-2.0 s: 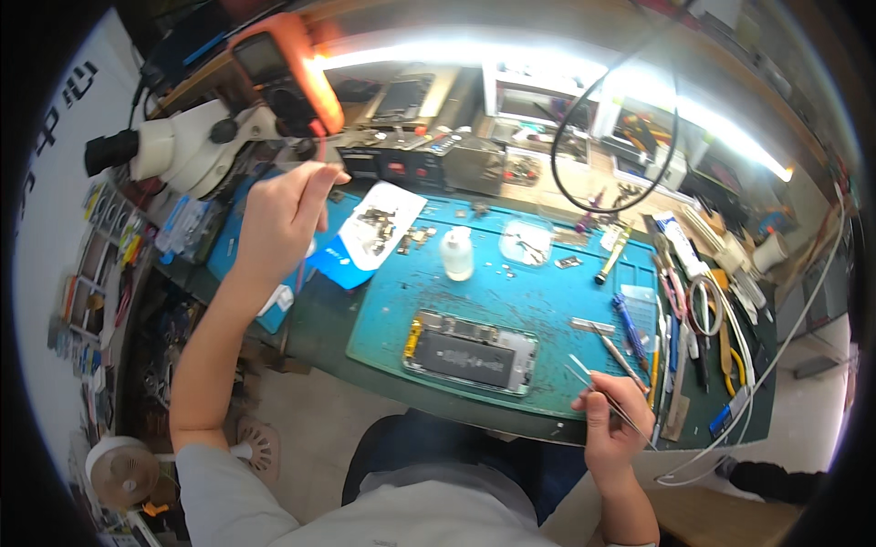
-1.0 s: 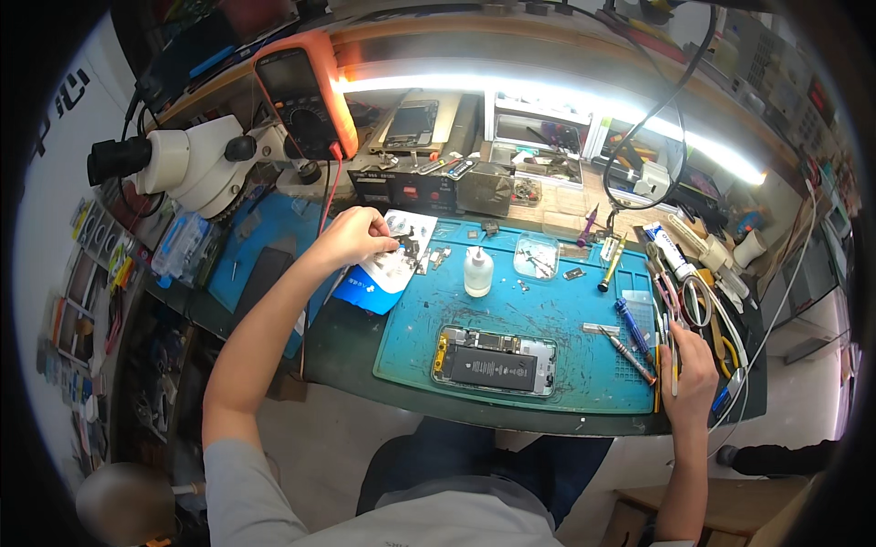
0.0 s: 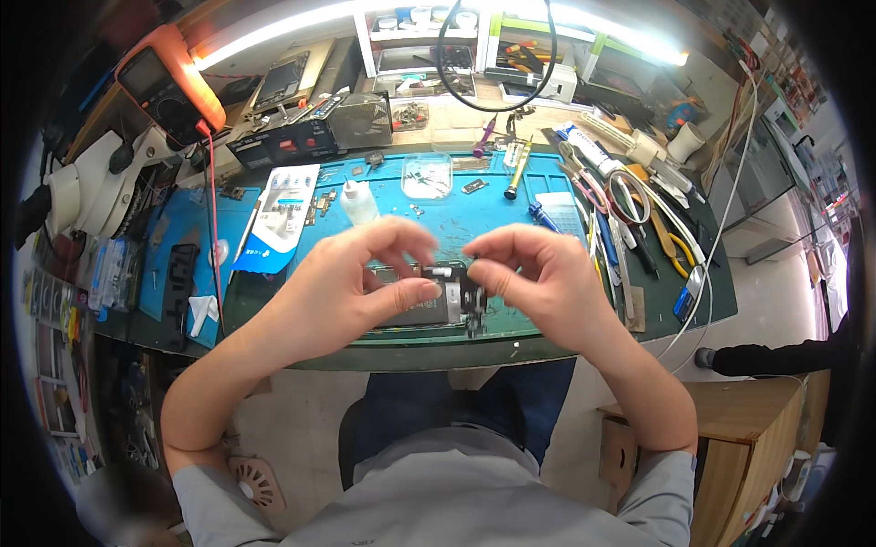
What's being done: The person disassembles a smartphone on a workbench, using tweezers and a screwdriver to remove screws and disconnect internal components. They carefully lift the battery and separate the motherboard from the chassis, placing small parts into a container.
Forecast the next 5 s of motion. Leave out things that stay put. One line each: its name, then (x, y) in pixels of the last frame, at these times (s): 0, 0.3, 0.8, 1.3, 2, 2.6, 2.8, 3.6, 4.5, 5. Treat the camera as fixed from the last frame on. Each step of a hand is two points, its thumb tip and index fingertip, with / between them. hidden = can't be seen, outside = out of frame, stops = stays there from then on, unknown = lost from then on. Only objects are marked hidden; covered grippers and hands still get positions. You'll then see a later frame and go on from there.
metal tweezers with yellow label: (593, 232) (593, 232) (593, 232) (593, 232) (542, 249) (480, 230) (475, 230) (463, 238) (473, 225) (529, 225)
black charging port flex cable: (463, 290) (455, 282) (435, 295) (429, 401) (469, 397) (477, 408) (479, 410) (482, 408) (482, 399) (455, 337)
left hand: (430, 291)/(427, 259) (427, 287)/(441, 250) (398, 287)/(402, 275) (409, 379)/(411, 366) (429, 375)/(439, 358) (431, 376)/(447, 360) (432, 376)/(447, 362) (434, 378)/(439, 361) (433, 371)/(439, 356) (407, 337)/(419, 307)
right hand: (471, 273)/(466, 256) (463, 250)/(451, 245) (483, 260)/(479, 242) (588, 210)/(596, 207) (540, 298)/(535, 283) (496, 290)/(498, 269) (494, 291)/(496, 275) (486, 289)/(487, 272) (489, 264)/(493, 262) (534, 259)/(534, 245)

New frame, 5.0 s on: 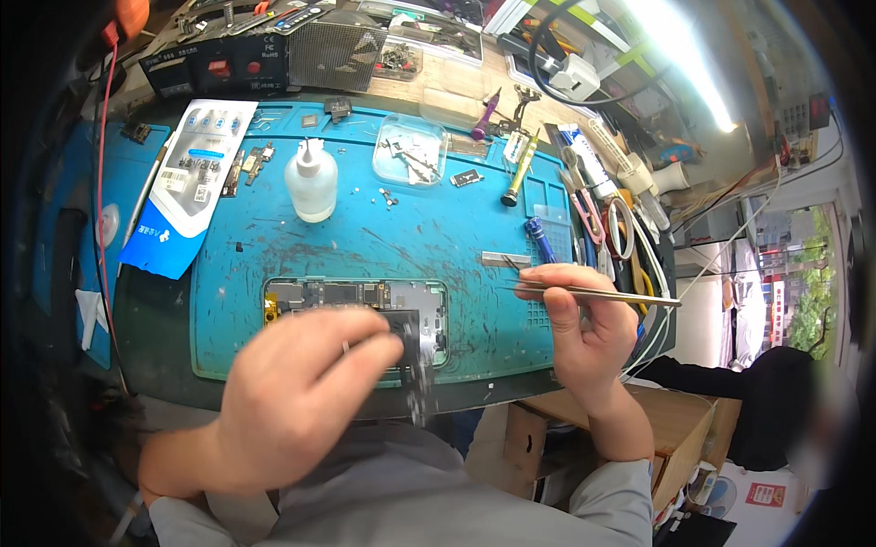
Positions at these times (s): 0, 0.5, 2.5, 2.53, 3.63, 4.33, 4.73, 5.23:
metal tweezers with yellow label: (589, 293) (549, 354) (541, 385) (537, 385) (527, 400) (560, 383) stops
black charging port flex cable: (413, 362) (424, 314) stops
left hand: (367, 379)/(388, 345) (387, 311)/(400, 297) (385, 336)/(402, 301) (385, 338)/(402, 301) (385, 344)/(398, 304) (387, 326)/(403, 301) stops
right hand: (531, 291)/(532, 274) (502, 352)/(515, 323) (483, 399)/(485, 367) (480, 399)/(484, 367) (465, 401)/(478, 374) (496, 377)/(497, 358) (504, 384)/(503, 356) (498, 387)/(499, 356)

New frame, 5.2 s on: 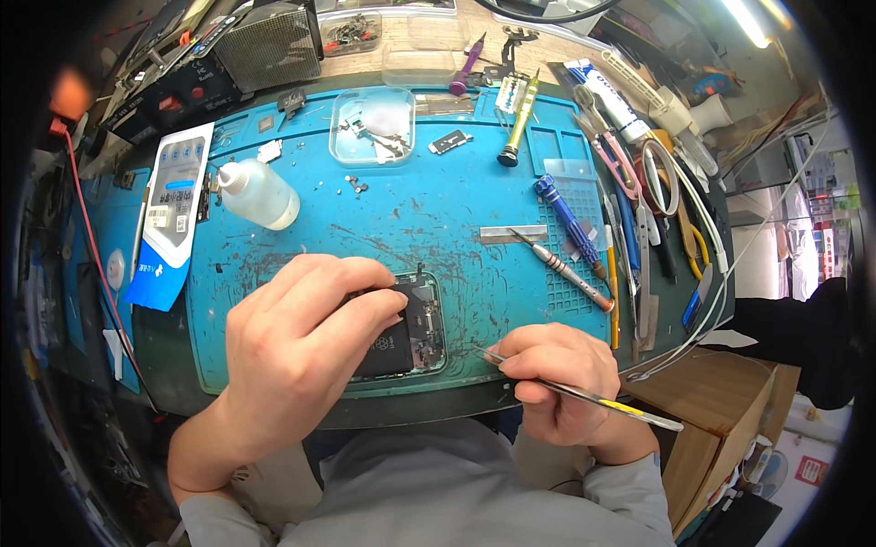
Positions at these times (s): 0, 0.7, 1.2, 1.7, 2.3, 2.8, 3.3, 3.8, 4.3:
metal tweezers with yellow label: (578, 391) (567, 382) (551, 381) (546, 377) (533, 377) (538, 375) (537, 373) (536, 373) (547, 371)
left hand: (379, 320)/(389, 298) (380, 320)/(391, 301) (383, 323)/(394, 301) (381, 326)/(397, 300) (384, 329)/(402, 300) (387, 327)/(402, 298) (389, 331)/(404, 299) (422, 400)/(406, 330) (410, 402)/(413, 333)
right hand: (500, 399)/(509, 356) (481, 382)/(496, 353) (479, 382)/(485, 364) (477, 377)/(482, 352) (471, 372)/(474, 349) (472, 369)/(474, 349) (476, 363)/(476, 348) (473, 364)/(472, 346) (476, 368)/(481, 349)

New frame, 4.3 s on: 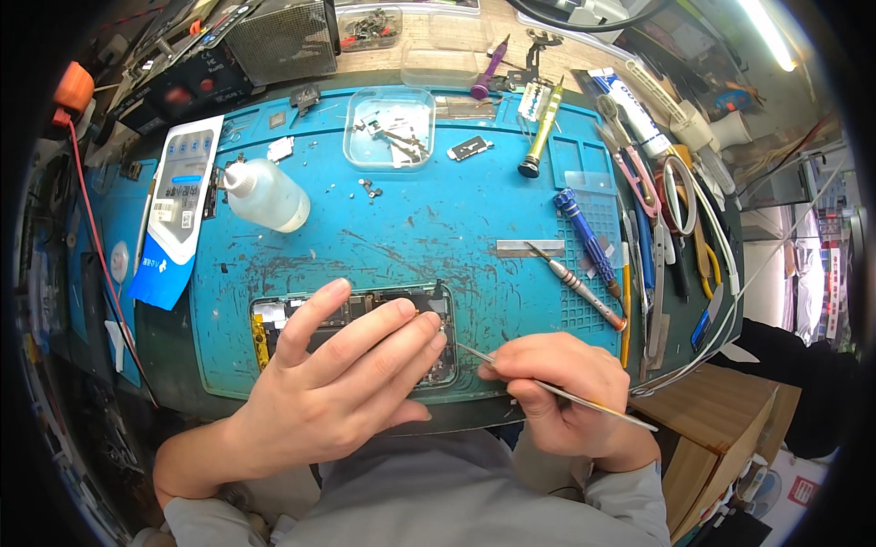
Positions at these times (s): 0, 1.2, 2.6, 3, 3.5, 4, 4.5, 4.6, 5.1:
metal tweezers with yellow label: (556, 390) (570, 359) (556, 399) (558, 396) (546, 419) (502, 450) (493, 455) (493, 455) (508, 453)
black charging port flex cable: (438, 309) (443, 307) (445, 309) (429, 318) (429, 326) (431, 330) (423, 325) stops
left hand: (415, 410)/(423, 342) (426, 406)/(437, 342) (426, 406)/(439, 350) (414, 405)/(428, 362) (375, 393)/(409, 363) (402, 389)/(409, 363) (399, 386)/(411, 361) (398, 384)/(412, 361) (389, 381)/(410, 362)
right hand: (485, 383)/(492, 363) (483, 369)/(481, 354) (475, 387)/(470, 371) (474, 388)/(470, 372) (481, 395)/(473, 378) (481, 418)/(471, 398) stops

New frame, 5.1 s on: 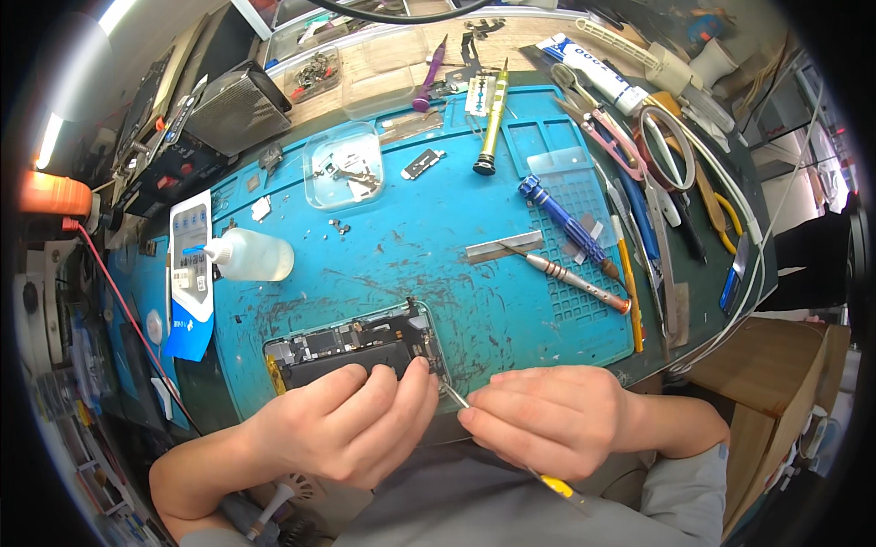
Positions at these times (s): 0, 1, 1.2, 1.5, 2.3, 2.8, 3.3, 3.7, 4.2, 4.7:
opened smartphone chassis with battery: (355, 353) (355, 353) (355, 353) (355, 353) (355, 353) (355, 353) (355, 353) (355, 353) (357, 350) (384, 351)
metal tweezers with yellow label: (517, 457) (502, 380) (499, 385) (502, 380) (502, 385) (514, 385) (616, 350) (655, 228) (656, 275) (656, 275)
black charging port flex cable: (418, 339) (425, 328) (425, 326) (427, 325) (428, 324) (429, 322) (418, 324) (421, 319) (423, 317) (407, 288)
silver precision screwdriver with copper cap: (572, 280) (572, 280) (572, 280) (572, 280) (572, 280) (572, 280) (572, 280) (572, 280) (577, 256) (587, 365)
left hand: (397, 398)/(412, 378) (439, 412)/(421, 360) (447, 412)/(425, 355) (440, 412)/(425, 361) (439, 413)/(427, 357) (435, 409)/(427, 358) (435, 410)/(438, 356) (429, 389)/(448, 349) (335, 403)/(289, 306) (403, 397)/(277, 323)
right hand: (484, 425)/(474, 411) (472, 371)/(466, 348) (471, 372)/(465, 350) (473, 372)/(464, 349) (476, 366)/(464, 348) (478, 358)/(469, 341) (584, 290)/(561, 250) (655, 209)/(629, 179) (576, 276)/(570, 243) (572, 366)/(571, 343)

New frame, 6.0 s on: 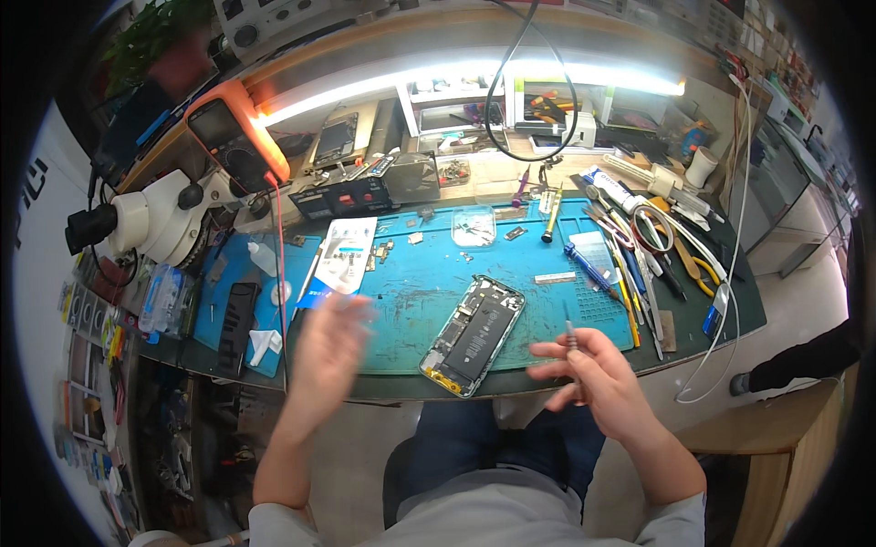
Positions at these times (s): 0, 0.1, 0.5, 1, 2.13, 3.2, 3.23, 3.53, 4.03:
opened smartphone chassis with battery: (474, 336) (474, 336) (497, 353) (498, 352) (498, 352) (498, 352) (498, 352) (498, 352) (506, 363)
black charging port flex cable: (497, 299) (497, 299) (477, 310) (476, 310) (476, 310) (476, 310) (476, 310) (476, 310) hidden
silver precision screwdriver with copper cap: (574, 358) (557, 353) (557, 313) (476, 259) (473, 261) (467, 267) (467, 267) (466, 263) (544, 230)
left hand: (347, 322)/(333, 280) (403, 347)/(395, 300) (475, 345)/(457, 323) (464, 375)/(460, 331) (431, 274)/(431, 270) (415, 280)/(420, 270) (415, 280)/(421, 270) (430, 289)/(429, 254) (470, 387)/(530, 316)
right hand: (570, 351)/(554, 337) (553, 338)/(536, 330) (546, 303)/(534, 299) (482, 266)/(478, 258) (477, 269)/(472, 256) (471, 277)/(465, 262) (471, 278)/(465, 263) (473, 274)/(467, 260) (543, 241)/(541, 221)

